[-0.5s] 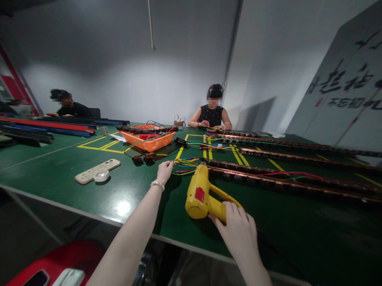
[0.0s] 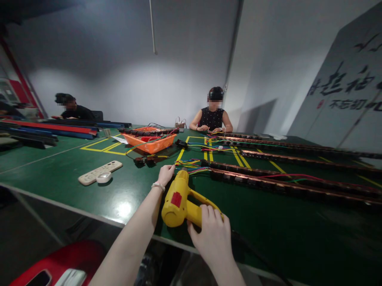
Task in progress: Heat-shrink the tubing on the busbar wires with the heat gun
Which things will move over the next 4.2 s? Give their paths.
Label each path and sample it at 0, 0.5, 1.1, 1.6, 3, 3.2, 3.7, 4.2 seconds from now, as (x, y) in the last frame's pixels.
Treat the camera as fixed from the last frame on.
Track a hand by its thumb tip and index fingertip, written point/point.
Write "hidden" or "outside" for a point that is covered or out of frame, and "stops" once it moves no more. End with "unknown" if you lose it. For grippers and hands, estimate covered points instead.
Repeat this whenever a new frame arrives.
yellow heat gun: (180, 202) (177, 205) (202, 197) (193, 197) (185, 199) (195, 199) (205, 198) (182, 201)
right hand: (194, 219)/(200, 211) (190, 220)/(197, 212) (214, 213)/(222, 206) (205, 213)/(212, 208) (196, 217)/(205, 206) (207, 216)/(215, 206) (216, 216)/(223, 207) (195, 217)/(201, 208)

